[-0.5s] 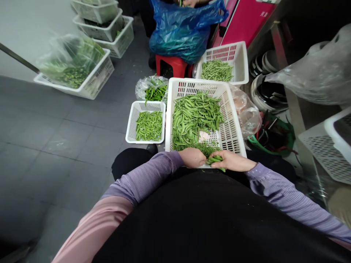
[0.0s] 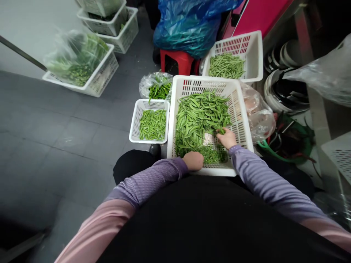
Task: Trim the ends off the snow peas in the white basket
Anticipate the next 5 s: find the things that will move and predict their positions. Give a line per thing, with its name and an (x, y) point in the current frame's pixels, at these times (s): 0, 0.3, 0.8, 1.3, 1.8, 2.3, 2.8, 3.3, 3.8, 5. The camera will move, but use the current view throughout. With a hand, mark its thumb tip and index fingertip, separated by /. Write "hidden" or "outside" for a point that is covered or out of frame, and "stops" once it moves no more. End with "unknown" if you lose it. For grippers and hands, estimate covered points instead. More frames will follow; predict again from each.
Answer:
bunch of snow peas: (220, 131) (213, 133) (220, 152) (222, 159) (234, 169) (219, 159) (216, 132) (214, 138) (221, 151) (221, 156)
left hand: (201, 162)/(202, 162) (201, 161)/(202, 160) (211, 151)/(212, 157) (211, 163)/(208, 164) (208, 154)/(214, 148) (212, 163)/(208, 167) (201, 162)/(204, 162) (203, 146)/(201, 149) (211, 152)/(210, 157) (211, 151)/(206, 156)
right hand: (216, 134)/(216, 132) (212, 137)/(212, 134) (213, 144)/(216, 147) (211, 156)/(215, 155) (226, 166)/(224, 165) (213, 168)/(217, 165) (210, 132)/(212, 131) (207, 139)/(209, 135) (215, 151)/(214, 150) (210, 162)/(211, 157)

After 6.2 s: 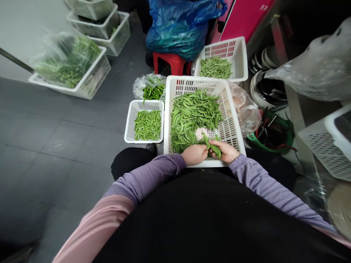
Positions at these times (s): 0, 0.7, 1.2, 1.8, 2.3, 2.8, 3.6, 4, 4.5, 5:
bunch of snow peas: (214, 149) (217, 156) (228, 163) (216, 153) (216, 149) (217, 145) (226, 162) (222, 157) (215, 137) (150, 109)
left hand: (207, 151)/(205, 154) (207, 154)/(203, 155) (205, 152)/(209, 145) (210, 152)/(204, 159) (194, 156)/(198, 154) (206, 147)/(203, 149) (198, 143)/(201, 137) (203, 161)/(201, 162) (206, 148)/(205, 155) (194, 158)/(196, 159)
right hand: (208, 143)/(209, 144) (208, 149)/(210, 151) (218, 157)/(218, 159) (208, 160)/(211, 159) (205, 141)/(202, 138) (208, 141)/(210, 141) (217, 156)/(215, 157) (213, 163)/(212, 158) (211, 127)/(212, 128) (143, 104)/(145, 104)

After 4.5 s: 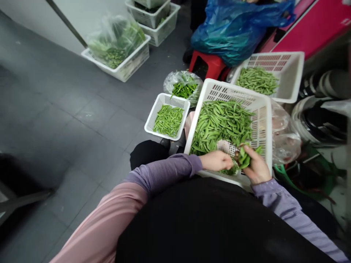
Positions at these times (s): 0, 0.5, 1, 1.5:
bunch of snow peas: (244, 158) (182, 108) hidden hidden
left hand: (231, 166)/(227, 172) (212, 171)/(213, 172) (213, 166)/(208, 166) (215, 155)/(210, 154)
right hand: (243, 146)/(243, 146) (176, 102)/(178, 101) (216, 150)/(217, 150) (217, 148)/(217, 147)

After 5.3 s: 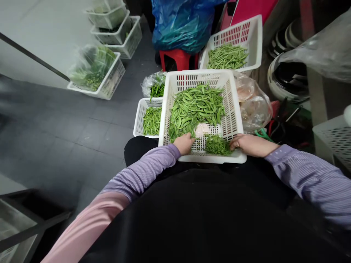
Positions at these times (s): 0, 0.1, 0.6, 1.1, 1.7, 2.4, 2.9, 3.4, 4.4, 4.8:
bunch of snow peas: hidden hidden hidden hidden (209, 140) (220, 129) (231, 123) (245, 119) (221, 129) (242, 121)
left hand: (190, 145)/(194, 140) (196, 145)/(198, 144) (201, 151)/(203, 152) (199, 149)/(199, 151) (202, 142)/(203, 145) (209, 138)/(211, 142) (212, 124)/(214, 128) (213, 140)/(210, 137) (210, 128)/(213, 131) (209, 140)/(210, 128)
right hand: (233, 142)/(227, 147) (228, 139)/(223, 142) (221, 136)/(218, 136) (218, 144)/(215, 143) (209, 143)/(209, 145) (213, 132)/(213, 131) (225, 119)/(226, 120) (242, 111)/(240, 109) (218, 130)/(215, 130) (230, 119)/(232, 118)

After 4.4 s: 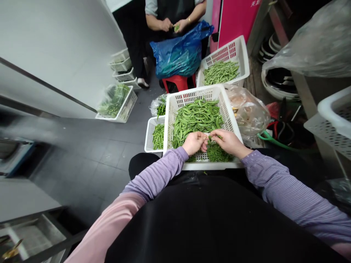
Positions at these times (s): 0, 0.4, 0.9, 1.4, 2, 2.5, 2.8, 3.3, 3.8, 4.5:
bunch of snow peas: (215, 137) (230, 127) (217, 137) (242, 121) (227, 132) (227, 131) (222, 137) (224, 139) (221, 142) (237, 124)
left hand: (205, 136)/(208, 139) (207, 148)/(208, 137) (211, 138)/(209, 142) (216, 144)/(214, 146) (219, 142)/(219, 141) (218, 146)/(217, 150) (219, 152)/(216, 157) (197, 144)/(200, 148) (212, 148)/(209, 151) (215, 152)/(211, 152)
right hand: (212, 137)/(209, 138) (219, 127)/(223, 125) (213, 139)/(211, 139) (242, 111)/(240, 113) (220, 136)/(221, 136) (219, 134)/(221, 134) (216, 140)/(217, 141) (214, 144)/(216, 145) (213, 146)/(219, 151) (231, 115)/(236, 117)

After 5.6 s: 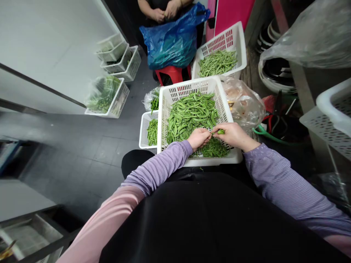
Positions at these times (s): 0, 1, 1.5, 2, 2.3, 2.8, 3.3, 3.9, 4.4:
bunch of snow peas: (219, 132) (214, 134) (224, 120) hidden hidden hidden hidden (208, 143) (214, 138)
left hand: (210, 136)/(210, 141) (208, 134)/(206, 135) (198, 145)/(205, 140) (203, 143)/(206, 143) (204, 149)/(204, 147) (201, 150)/(204, 149) (201, 145)/(201, 147) (204, 136)/(207, 144) (199, 137)/(199, 140)
right hand: (214, 134)/(211, 134) (212, 134)/(209, 131) (215, 121)/(215, 122) (220, 144)/(219, 147) (220, 149)/(221, 150) (224, 144)/(224, 145) unknown

